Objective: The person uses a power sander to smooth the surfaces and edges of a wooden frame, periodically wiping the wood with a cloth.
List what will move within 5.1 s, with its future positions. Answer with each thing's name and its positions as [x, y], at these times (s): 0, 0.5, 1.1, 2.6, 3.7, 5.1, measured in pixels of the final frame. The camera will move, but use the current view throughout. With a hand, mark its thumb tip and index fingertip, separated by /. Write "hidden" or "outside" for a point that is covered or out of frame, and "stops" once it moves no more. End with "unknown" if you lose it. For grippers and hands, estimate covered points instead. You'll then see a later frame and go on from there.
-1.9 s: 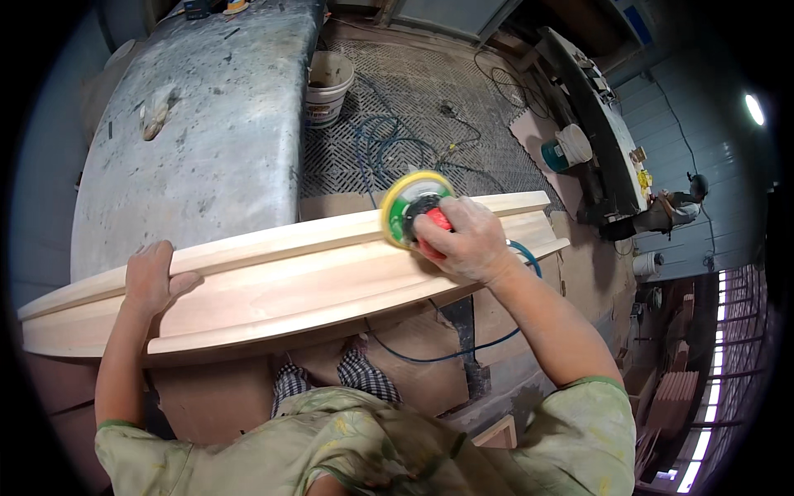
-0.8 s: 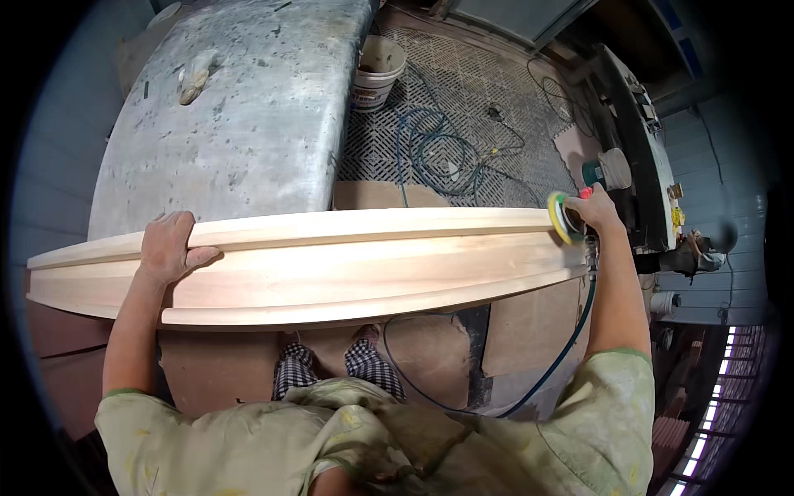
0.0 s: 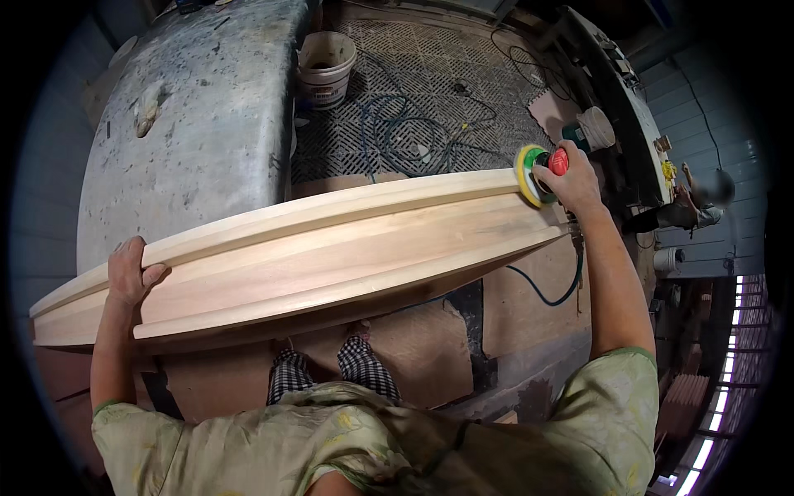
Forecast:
red, green and yellow pneumatic sander: [541, 174] [472, 194] [532, 200] [388, 178] [449, 198] [526, 176]
left hand: [167, 264]/[138, 257] [167, 265]/[137, 256] [171, 262]/[140, 253] [149, 258]/[127, 239] [340, 243]/[320, 240] [428, 261]/[405, 255]
right hand: [533, 172]/[555, 146] [467, 212]/[487, 169] [530, 204]/[545, 163] [387, 181]/[388, 134] [458, 208]/[433, 180] [523, 177]/[499, 146]

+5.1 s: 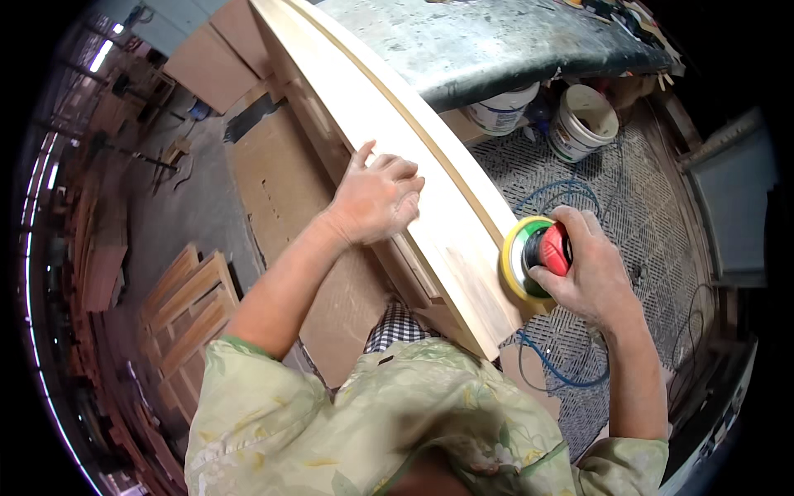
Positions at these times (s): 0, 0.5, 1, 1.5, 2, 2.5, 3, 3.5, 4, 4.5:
red, green and yellow pneumatic sander: [540, 257] [511, 232] [533, 194] [526, 89] [530, 24] stops
worn white sandpaper scrap: hidden hidden hidden hidden hidden hidden hidden hidden [584, 20] outside
left hand: [412, 199]/[415, 186] [440, 229]/[426, 209] [438, 251]/[418, 219] [437, 258]/[399, 234] [409, 300]/[376, 295] [389, 316]/[364, 316] [444, 140]/[409, 132] [477, 42]/[464, 41] [475, 78]/[459, 90] [471, 30]/[461, 27]
right hand: [543, 272]/[558, 218] [519, 242]/[513, 193] [536, 206]/[500, 158] [526, 98]/[513, 68] [523, 29]/[532, 20] [575, 25]/[582, 26] outside outside/[574, 0] [585, 14]/[583, 10] outside

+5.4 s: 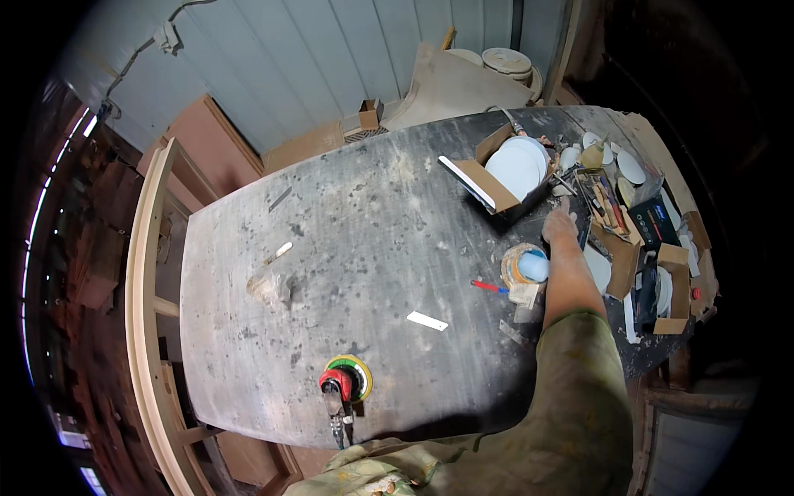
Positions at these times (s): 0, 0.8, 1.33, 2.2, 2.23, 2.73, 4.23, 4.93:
folded white sandpaper piece: hidden [468, 261] [252, 410] outside outside outside outside outside
small wooden sanding block: hidden [267, 389] [248, 448] outside outside hidden outside hidden
left hand: [259, 489]/[247, 478] [278, 380]/[276, 369] [255, 423]/[261, 421] outside outside outside outside outside
right hand: [550, 224]/[557, 210] [474, 252]/[474, 238] [262, 421]/[258, 406] outside outside outside outside outside

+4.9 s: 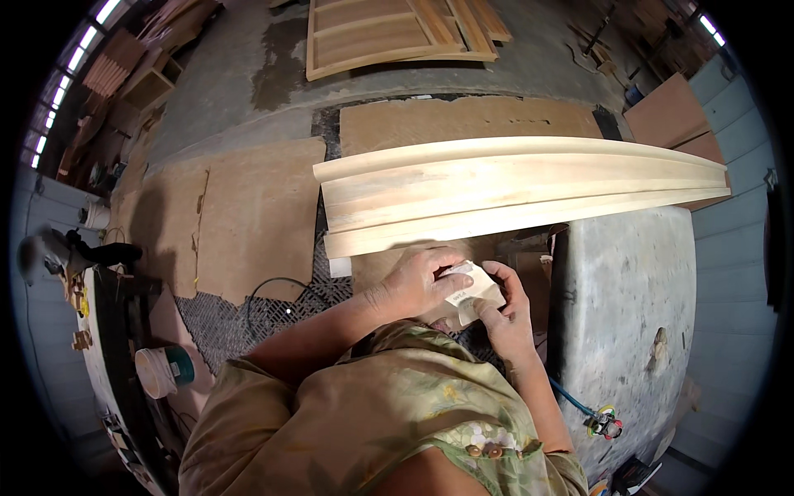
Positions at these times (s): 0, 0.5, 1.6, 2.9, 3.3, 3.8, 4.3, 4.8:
folded white sandpaper piece: [473, 291] [482, 266] [463, 198] hidden hidden [441, 197] [474, 193] [443, 196]
left hand: [466, 281]/[462, 267] [471, 283]/[476, 264] [443, 199]/[459, 187] [466, 196]/[473, 191] [460, 198]/[480, 185] [421, 204]/[443, 193] [442, 210]/[465, 195] [423, 212]/[443, 195]
right hand: [475, 300]/[485, 266] [484, 274]/[479, 256] [528, 186]/[528, 182] [522, 185]/[524, 189] [521, 188]/[523, 191] [525, 190]/[525, 193] [522, 193]/[525, 197] [526, 187]/[523, 196]

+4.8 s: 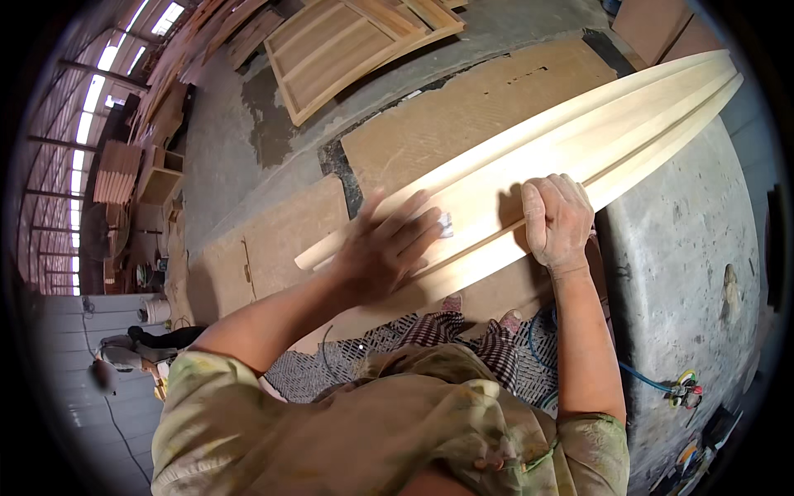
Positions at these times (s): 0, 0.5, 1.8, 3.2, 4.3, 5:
red, green and yellow pneumatic sander: [685, 392] [685, 392] [693, 332] [334, 349] [267, 315] [258, 299]
folded white sandpaper piece: [444, 224] [502, 177] [505, 210] [347, 187] [322, 211] [323, 211]
left hand: [429, 250]/[443, 225] [468, 224]/[481, 197] [521, 228]/[505, 200] [359, 190]/[351, 181] [316, 200]/[333, 196] [323, 206]/[335, 201]
right hand: [530, 187]/[532, 194] [520, 189]/[522, 196] [687, 339]/[705, 327] [440, 294]/[433, 257] [381, 254]/[341, 229] [379, 239]/[340, 218]

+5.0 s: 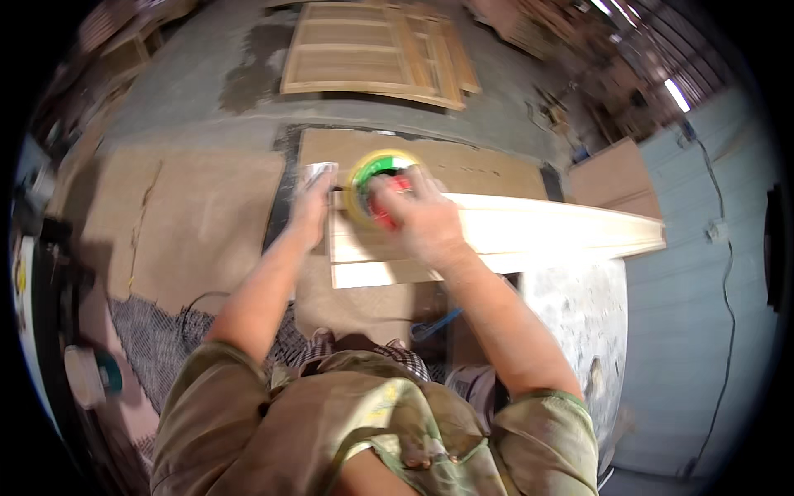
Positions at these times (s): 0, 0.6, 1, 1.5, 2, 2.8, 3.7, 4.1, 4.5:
red, green and yellow pneumatic sander: [383, 191] [580, 214] [482, 197] [464, 199] [494, 211] [585, 204] [632, 222] [615, 209] [631, 251]
folded white sandpaper piece: [320, 174] [282, 174] [270, 181] [270, 186] [265, 184] [519, 187] stops
left hand: [328, 169]/[333, 172] [284, 168]/[300, 192] [273, 173]/[283, 192] [272, 179]/[291, 198] [267, 178]/[279, 201] [524, 190]/[510, 187] [525, 189]/[513, 187] [519, 186]/[506, 186] [519, 187]/[507, 185]
right hand: [394, 218]/[384, 184] [572, 217]/[587, 200] [489, 209]/[495, 173] [470, 217]/[480, 176] [496, 230]/[500, 203] [582, 217]/[595, 198] [636, 220]/[641, 226] [613, 217]/[622, 206] [629, 249]/[637, 247]

